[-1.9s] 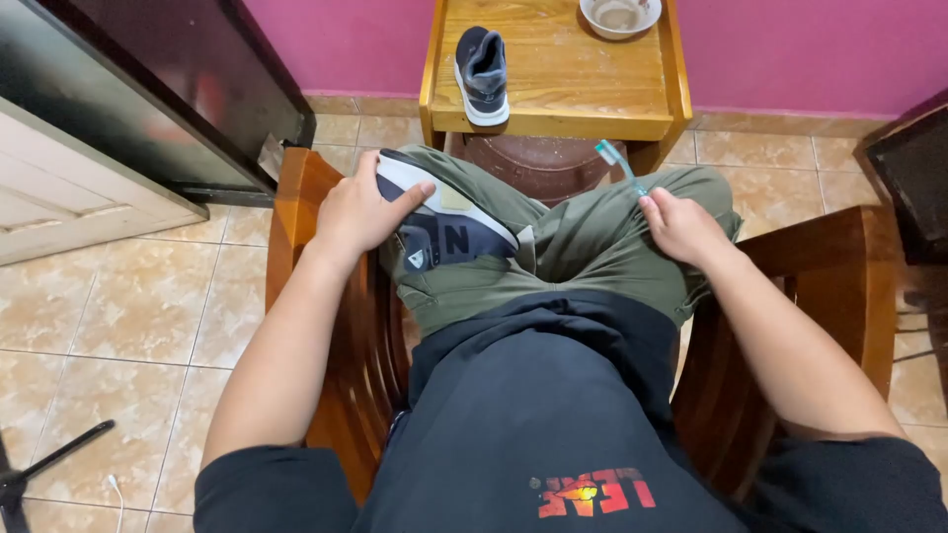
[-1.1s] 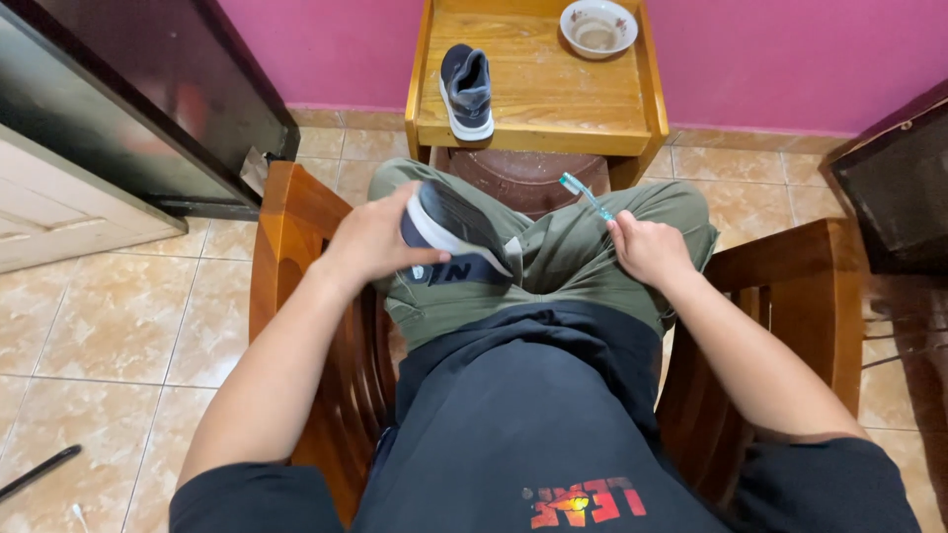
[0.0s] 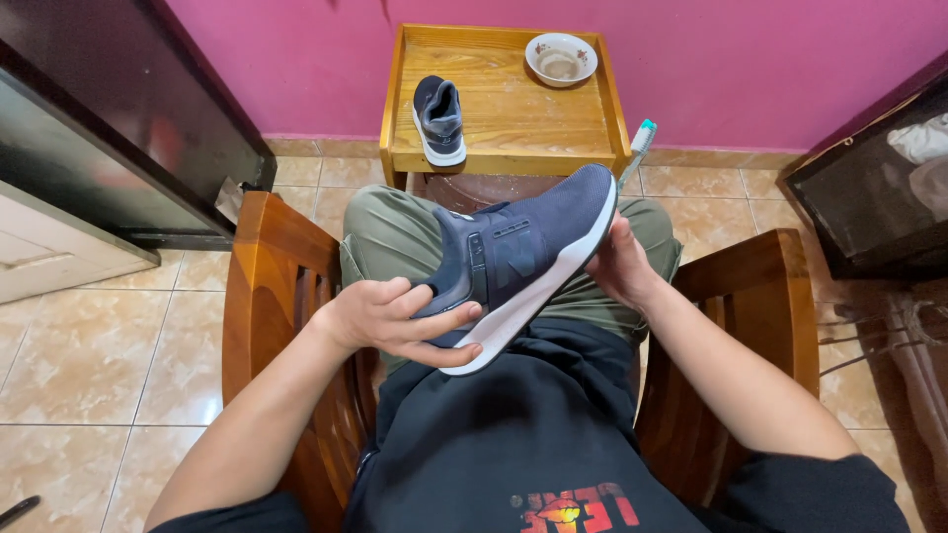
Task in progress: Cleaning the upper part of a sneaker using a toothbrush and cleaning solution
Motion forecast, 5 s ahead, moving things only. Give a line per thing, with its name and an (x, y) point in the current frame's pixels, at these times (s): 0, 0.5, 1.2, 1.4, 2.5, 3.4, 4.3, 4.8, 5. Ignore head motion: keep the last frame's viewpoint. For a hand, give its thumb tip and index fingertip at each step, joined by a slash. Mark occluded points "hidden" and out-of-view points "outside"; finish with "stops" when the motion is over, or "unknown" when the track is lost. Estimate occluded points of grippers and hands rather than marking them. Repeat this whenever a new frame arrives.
navy sneaker with white sole: (515, 261) (524, 247) (510, 229) (504, 229) (492, 232) (504, 212) (489, 194) (497, 194) (483, 177)
teal toothbrush: (631, 163) (661, 186) (660, 184) (654, 181) (630, 173) (664, 160) (606, 177) (605, 180) (567, 189)
left hand: (461, 310)/(483, 347) (408, 241)/(401, 190) (471, 311)/(395, 187) (466, 312)/(391, 188) (454, 308)/(397, 188) (422, 209)/(416, 163) (394, 196)/(389, 209) (389, 194)/(385, 205) (373, 179)/(371, 192)
right hand: (620, 219)/(583, 194) (628, 200)/(590, 194) (612, 220)/(600, 200) (607, 217)/(601, 187) (586, 228)/(585, 197) (618, 213)/(598, 187) (611, 220)/(586, 244) (607, 227)/(581, 226) (582, 232)/(579, 222)

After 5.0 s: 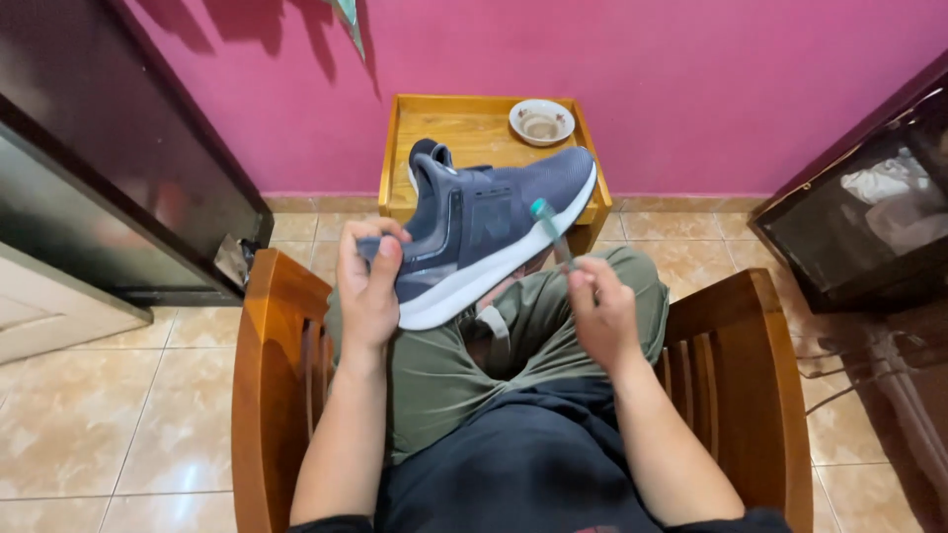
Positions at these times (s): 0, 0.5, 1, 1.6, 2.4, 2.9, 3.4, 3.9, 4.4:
navy sneaker with white sole: (483, 230) (504, 234) (498, 237) (529, 198) (486, 223) (458, 218) stops
teal toothbrush: (555, 237) (589, 227) (591, 231) (616, 192) (571, 225) (490, 275) (558, 223) (573, 219) (551, 229)
left hand: (388, 234)/(384, 246) (410, 242)/(396, 251) (400, 244)/(400, 253) (430, 191)/(432, 205) (409, 215)/(409, 216) (365, 230)/(365, 231) (370, 232)/(368, 237) (376, 237)/(371, 240) (378, 232)/(375, 237)
right hand: (571, 275)/(568, 266) (595, 275)/(571, 266) (594, 278)/(574, 270) (634, 250)/(627, 229) (580, 275)/(581, 243) (518, 316)/(506, 294) (583, 273)/(573, 244) (597, 266)/(587, 236) (569, 280)/(563, 249)

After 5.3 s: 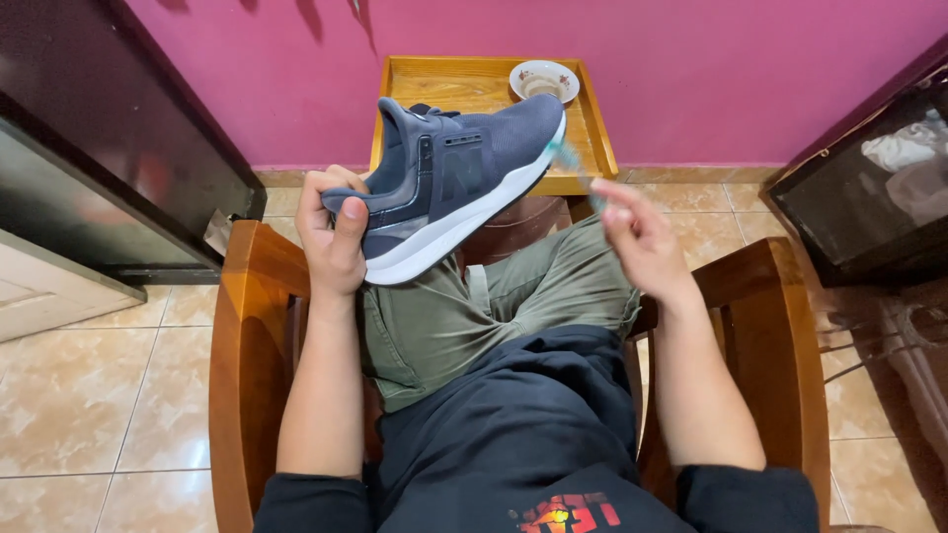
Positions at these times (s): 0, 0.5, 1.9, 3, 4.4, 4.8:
navy sneaker with white sole: (450, 181) (449, 180) (466, 188) (452, 190) (451, 156) (444, 159)
teal toothbrush: (578, 172) (573, 164) (560, 198) (541, 210) (547, 199) (508, 187)
left hand: (355, 197)/(353, 204) (352, 195)/(351, 206) (357, 208)/(360, 217) (359, 219)/(353, 233) (332, 218)/(339, 212) (343, 218)/(338, 187)
right hand: (609, 213)/(594, 184) (612, 213)/(594, 188) (590, 246)/(579, 215) (568, 268)/(559, 238) (578, 260)/(568, 222) (550, 242)/(529, 205)

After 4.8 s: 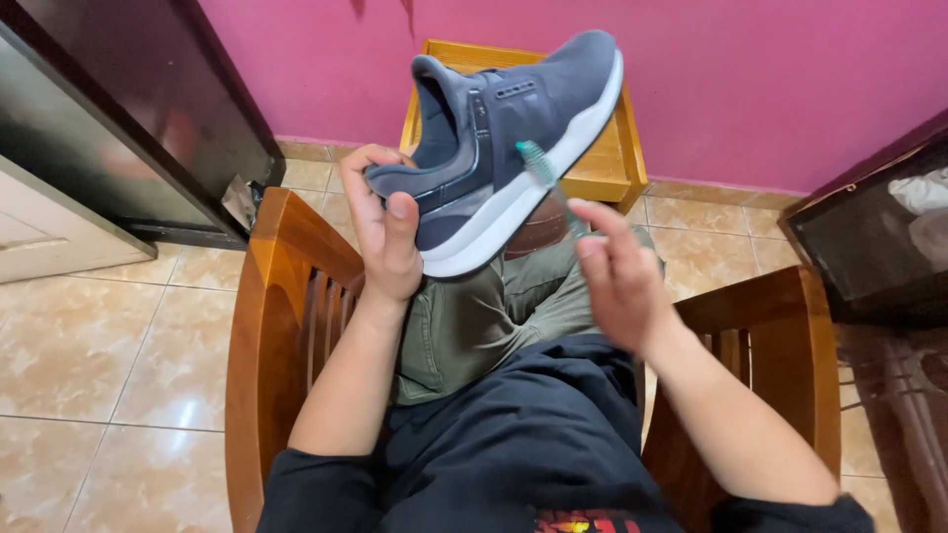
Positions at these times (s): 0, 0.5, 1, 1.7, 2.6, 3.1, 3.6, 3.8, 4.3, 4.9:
navy sneaker with white sole: (504, 148) (513, 148) (517, 150) (525, 157) (529, 161) (521, 151) stops
teal toothbrush: (552, 185) (542, 186) (494, 227) (517, 216) (566, 182) (514, 214) (481, 270) (602, 159) (550, 201) (560, 192)
left hand: (398, 196)/(391, 165) (400, 205)/(408, 170) (407, 212)/(414, 188) (419, 213)/(435, 172) (404, 207)/(422, 172) (404, 204)/(417, 168) (399, 202)/(414, 168) (405, 203)/(418, 165) (405, 203)/(417, 168) (399, 200)/(411, 164)
right hand: (587, 245)/(571, 205) (586, 241)/(568, 206) (535, 269)/(515, 235) (545, 277)/(529, 238) (593, 253)/(581, 214) (561, 265)/(532, 231) (542, 308)/(516, 281) (628, 225)/(617, 184) (584, 266)/(571, 236) (588, 243)/(575, 211)

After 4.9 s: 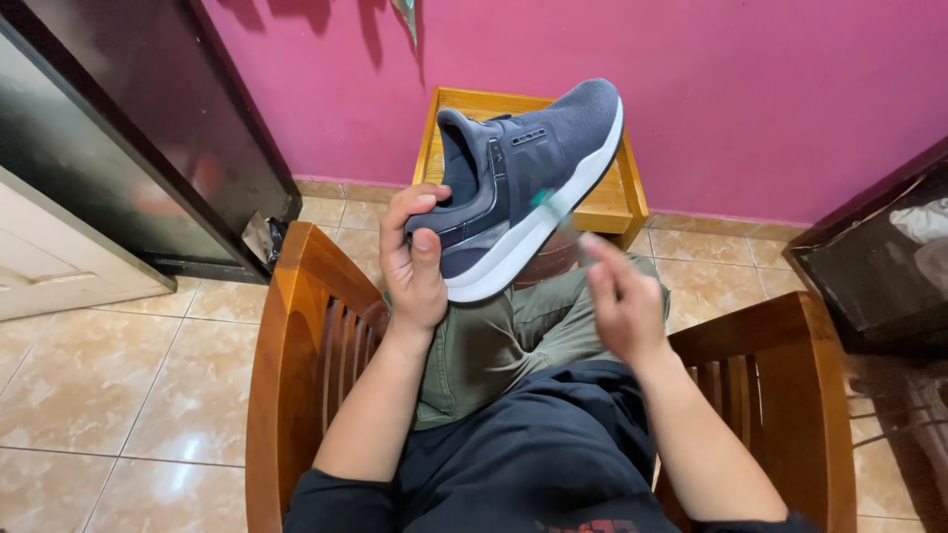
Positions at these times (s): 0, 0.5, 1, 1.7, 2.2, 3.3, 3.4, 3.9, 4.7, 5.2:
navy sneaker with white sole: (521, 184) (525, 186) (533, 193) (519, 186) (525, 185) (535, 203) stops
teal toothbrush: (563, 224) (557, 218) (582, 222) (508, 286) (572, 220) (564, 211) (582, 197) (581, 185) (576, 189) (620, 196)
left hand: (418, 231)/(428, 200) (421, 231)/(430, 199) (461, 244)/(460, 206) (425, 240)/(430, 208) (428, 243)/(431, 210) (430, 255)/(436, 229) (431, 260)/(437, 235) (435, 266)/(441, 241) stops
right hand: (590, 270)/(578, 241) (580, 277)/(568, 244) (596, 279)/(593, 244) (545, 324)/(529, 299) (597, 269)/(584, 240) (609, 261)/(592, 242) (608, 257)/(596, 259) (616, 241)/(602, 257) (619, 237)/(615, 256) (672, 236)/(667, 257)

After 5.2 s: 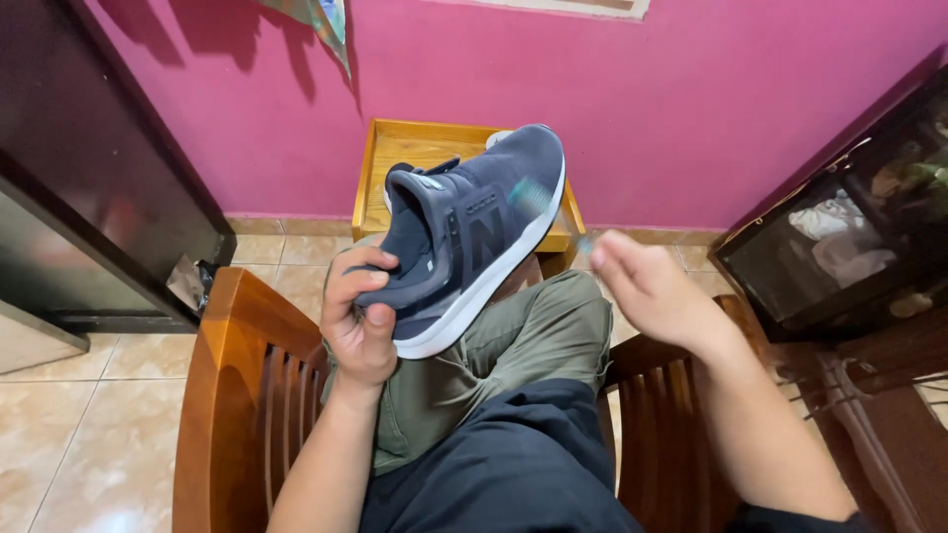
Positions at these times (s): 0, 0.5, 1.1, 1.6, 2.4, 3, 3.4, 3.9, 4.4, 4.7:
teal toothbrush: (552, 218) (604, 163) (582, 176) (595, 179) (535, 281) (539, 263) (489, 321) (526, 257) (485, 298) (475, 314)
left hand: (377, 308)/(380, 278) (401, 322)/(404, 292) (411, 328)/(415, 304) (374, 314)/(382, 288) (375, 303)/(378, 278) (374, 299)/(375, 275) (374, 299)/(375, 275) (375, 300)/(378, 272) (382, 302)/(384, 272) (391, 312)/(390, 280)
right hand: (603, 253)/(601, 273) (635, 208)/(637, 227) (622, 207)/(637, 234) (629, 217)/(626, 240) (577, 306)/(572, 313) (571, 296)/(566, 300) (526, 338)/(527, 340) (543, 302)/(541, 318) (528, 334)/(528, 349) (515, 335)/(520, 353)

